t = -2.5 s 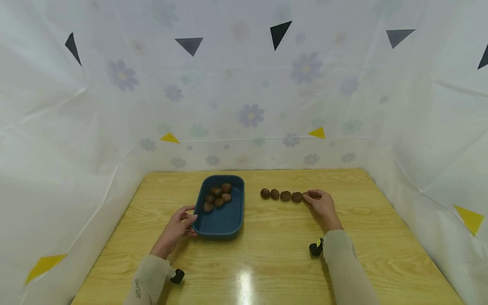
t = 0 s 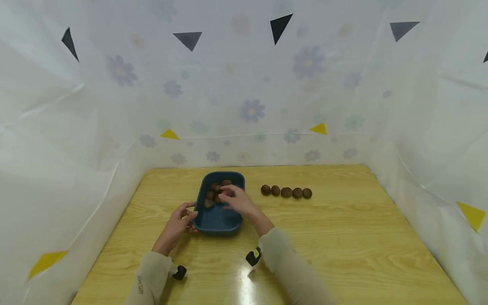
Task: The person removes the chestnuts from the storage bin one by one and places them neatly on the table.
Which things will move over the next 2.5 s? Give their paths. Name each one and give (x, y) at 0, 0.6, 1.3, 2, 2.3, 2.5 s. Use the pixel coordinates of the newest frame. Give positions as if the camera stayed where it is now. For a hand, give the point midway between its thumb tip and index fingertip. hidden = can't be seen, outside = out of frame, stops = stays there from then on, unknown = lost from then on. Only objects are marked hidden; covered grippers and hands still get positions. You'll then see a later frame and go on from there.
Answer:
brown chestnut: (209, 202) (208, 202) (208, 207) (212, 202) (221, 194) (230, 188)

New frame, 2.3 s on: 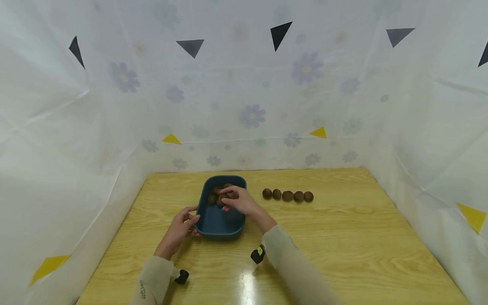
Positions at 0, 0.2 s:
brown chestnut: (223, 197) (231, 191)
right hand: (224, 196) (233, 191)

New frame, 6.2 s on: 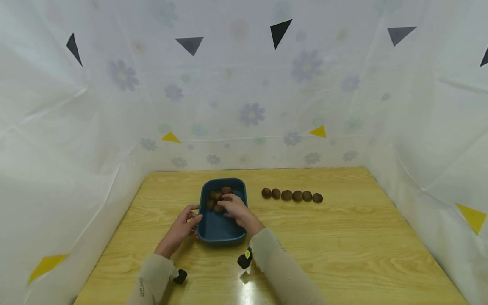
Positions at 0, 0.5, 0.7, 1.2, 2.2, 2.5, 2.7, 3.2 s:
brown chestnut: (219, 208) (209, 223) (208, 225) (211, 217) (224, 201) (237, 196) (248, 197) (263, 200)
right hand: (221, 200) (207, 219) (207, 221) (208, 214) (225, 199) (240, 195) (249, 194) (266, 196)

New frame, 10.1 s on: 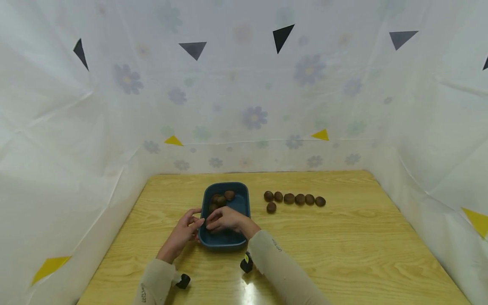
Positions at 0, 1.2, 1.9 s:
brown chestnut: (210, 225) (217, 211) (248, 200)
right hand: (209, 225) (216, 212) (248, 201)

